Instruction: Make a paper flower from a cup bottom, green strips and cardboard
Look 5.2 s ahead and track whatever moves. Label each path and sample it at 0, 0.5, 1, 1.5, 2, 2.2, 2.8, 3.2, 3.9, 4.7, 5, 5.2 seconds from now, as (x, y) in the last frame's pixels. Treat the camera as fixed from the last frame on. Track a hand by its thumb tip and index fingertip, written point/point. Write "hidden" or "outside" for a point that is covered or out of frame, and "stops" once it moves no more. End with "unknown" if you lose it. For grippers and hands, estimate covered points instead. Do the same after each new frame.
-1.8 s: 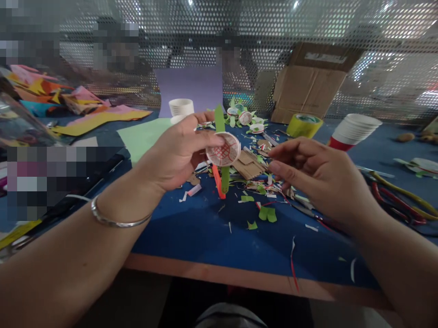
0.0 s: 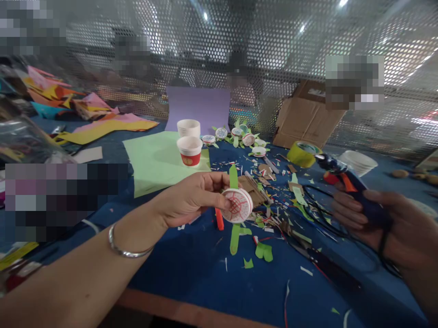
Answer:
cup-bottom paper flower with green strips: (237, 205) (236, 206) (235, 218) (234, 220) (231, 222) (230, 222) (230, 223) (230, 223) (232, 211) (232, 207) stops
blue hot glue gun: (352, 187) (340, 195) (321, 205) (311, 221) (317, 225) (318, 226) (320, 229) (321, 229) (327, 225) (326, 229) stops
left hand: (234, 206)/(234, 191) (236, 208)/(235, 196) (234, 220)/(238, 204) (234, 221)/(239, 206) (227, 225)/(239, 209) (227, 225)/(239, 211) (225, 225)/(232, 212) (224, 226)/(234, 214) (228, 214)/(236, 200) (228, 210)/(233, 196) stops
right hand: (354, 190)/(358, 203) (342, 200)/(325, 207) (331, 231)/(315, 235) (301, 249)/(310, 255) (298, 252)/(283, 236) (299, 256)/(281, 235) (298, 246)/(279, 228) (301, 246)/(282, 228) (304, 238)/(304, 252) (302, 245)/(298, 246) (303, 244)/(303, 251) (302, 243)/(302, 251)

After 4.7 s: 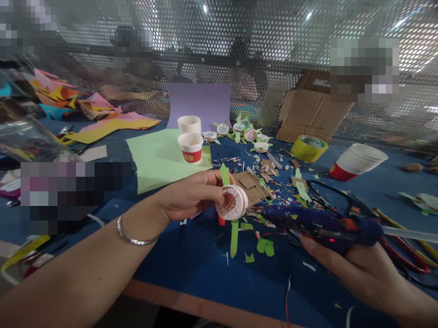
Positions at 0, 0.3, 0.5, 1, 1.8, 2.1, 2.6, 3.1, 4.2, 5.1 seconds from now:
cup-bottom paper flower with green strips: (231, 202) (231, 203) (232, 203) (231, 204) (225, 184) (221, 180) (222, 183) (227, 191) (227, 195) (234, 224)
blue hot glue gun: (327, 225) (327, 226) (327, 226) (326, 225) (325, 198) (332, 199) (326, 199) (331, 210) stops
small green paper petal: hidden hidden hidden hidden hidden hidden hidden (263, 245) (252, 244) hidden
left hand: (226, 206)/(232, 191) (226, 206)/(233, 192) (226, 206)/(234, 192) (226, 207)/(235, 192) (221, 184)/(217, 179) (217, 174)/(212, 177) (218, 177)/(209, 176) (223, 186)/(217, 182) (227, 190)/(221, 184) (232, 221)/(239, 211)
right hand: (303, 241)/(299, 241) (304, 239)/(304, 247) (303, 239)/(303, 246) (305, 239)/(311, 254) (304, 212)/(328, 232) (315, 200)/(333, 223) (322, 203)/(338, 215) (266, 244)/(263, 242) (262, 238)/(256, 245) (259, 226)/(257, 232)

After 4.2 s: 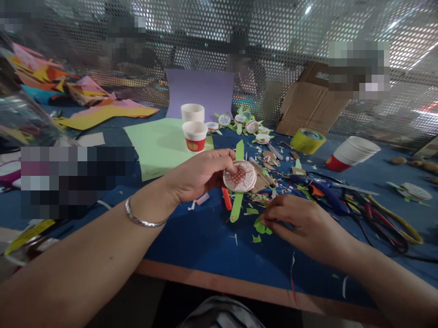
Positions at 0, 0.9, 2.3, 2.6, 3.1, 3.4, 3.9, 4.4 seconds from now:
cup-bottom paper flower with green strips: (240, 176) (247, 203) (243, 212) (244, 216) (246, 220) (246, 219) (245, 205) (245, 182)
small green paper petal: (260, 224) hidden (268, 202) (267, 207) (268, 209) (268, 210) (264, 216) (266, 181)
left hand: (240, 171)/(233, 165) (247, 199)/(251, 192) (254, 206)/(257, 201) (259, 210)/(255, 206) (262, 216)/(257, 208) (260, 214)/(257, 208) (257, 199)/(257, 192) (244, 182)/(249, 167)
right hand: (270, 218)/(263, 225) (268, 206)/(266, 211) (269, 225)/(264, 199) (264, 232)/(256, 203) (264, 235)/(256, 208) (262, 234)/(254, 207) (273, 225)/(272, 198) (265, 210)/(256, 213)

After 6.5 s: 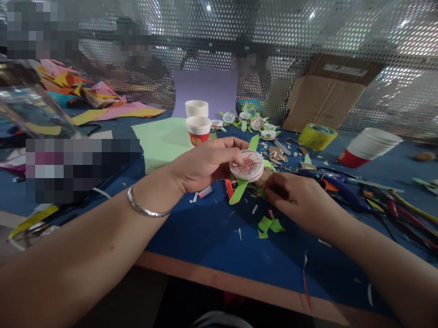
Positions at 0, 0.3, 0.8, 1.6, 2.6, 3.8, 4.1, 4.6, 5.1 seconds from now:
cup-bottom paper flower with green strips: (247, 166) (245, 164) (252, 168) (254, 169) (250, 160) (246, 156) (255, 172) (257, 170) (259, 177)
small green paper petal: (268, 165) (265, 162) (274, 164) (270, 160) hidden (266, 151) (273, 160) (272, 156) (276, 161)
small green paper petal: hidden (270, 190) (275, 183) (267, 181) (264, 174) (260, 168) hidden hidden hidden
left hand: (248, 162)/(250, 151) (247, 160)/(247, 151) (255, 167)/(254, 154) (257, 168)/(256, 156) (249, 160)/(254, 151) (244, 159)/(250, 148) (255, 177)/(255, 160) (259, 173)/(256, 163) (258, 179)/(263, 168)
right hand: (271, 192)/(267, 196) (276, 191)/(275, 196) (280, 189)/(280, 188) (267, 187)/(271, 191) (278, 190)/(269, 167) (287, 185)/(280, 160) (292, 177)/(286, 160) (287, 170)/(281, 165) (276, 186)/(271, 191)

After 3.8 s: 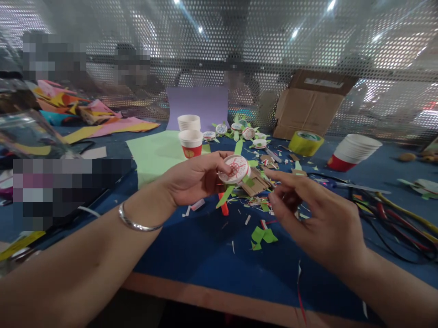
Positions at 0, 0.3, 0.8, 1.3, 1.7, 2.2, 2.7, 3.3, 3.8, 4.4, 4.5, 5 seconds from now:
cup-bottom paper flower with green strips: (234, 169) (243, 185) (245, 184) (247, 190) (247, 193) (246, 196) (246, 213) (252, 198) (253, 197) (252, 178) stops
small green paper petal: (253, 164) (259, 173) (258, 169) (262, 174) (263, 177) (264, 181) (266, 198) (262, 179) hidden hidden hidden hidden
left hand: (233, 172)/(238, 162) (243, 190)/(243, 174) (247, 187)/(244, 176) (246, 192)/(250, 181) (247, 195)/(251, 184) (246, 199)/(250, 184) (250, 217)/(248, 204) (257, 203)/(257, 195) (256, 191)/(254, 188) (254, 171)/(258, 175) (255, 173)/(259, 176) (255, 174)/(252, 175)
right hand: (275, 197)/(265, 173) (278, 188)/(272, 172) (273, 182)/(268, 176) (262, 199)/(259, 203) (262, 206)/(263, 212) (263, 207)/(264, 216) (261, 204)/(266, 222) (268, 193)/(265, 209) (269, 185)/(265, 207) (267, 190)/(262, 199) (265, 192)/(262, 198) (268, 189)/(266, 194)

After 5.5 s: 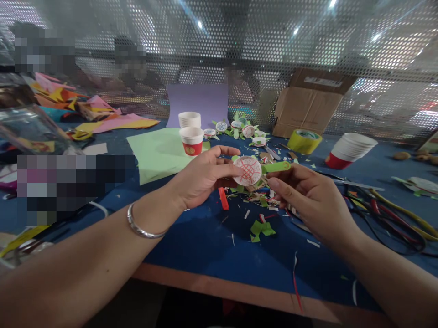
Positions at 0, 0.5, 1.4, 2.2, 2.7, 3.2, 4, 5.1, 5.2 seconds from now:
cup-bottom paper flower with green strips: (247, 170) (248, 187) (251, 191) (252, 164) (250, 161) (253, 164) (253, 168) (248, 163) (248, 163)
left hand: (248, 169)/(240, 153) (253, 186)/(245, 159) (253, 191)/(249, 167) (253, 170)/(241, 152) (252, 167)/(236, 150) (255, 168)/(236, 148) (255, 169)/(231, 138) (252, 165)/(245, 141) (252, 165)/(242, 140)
right hand: (269, 180)/(265, 180) (274, 175)/(274, 185) (268, 182)/(268, 190) (253, 191)/(252, 195) (255, 189)/(254, 195) (255, 189)/(254, 195) (254, 191)/(255, 198) stops

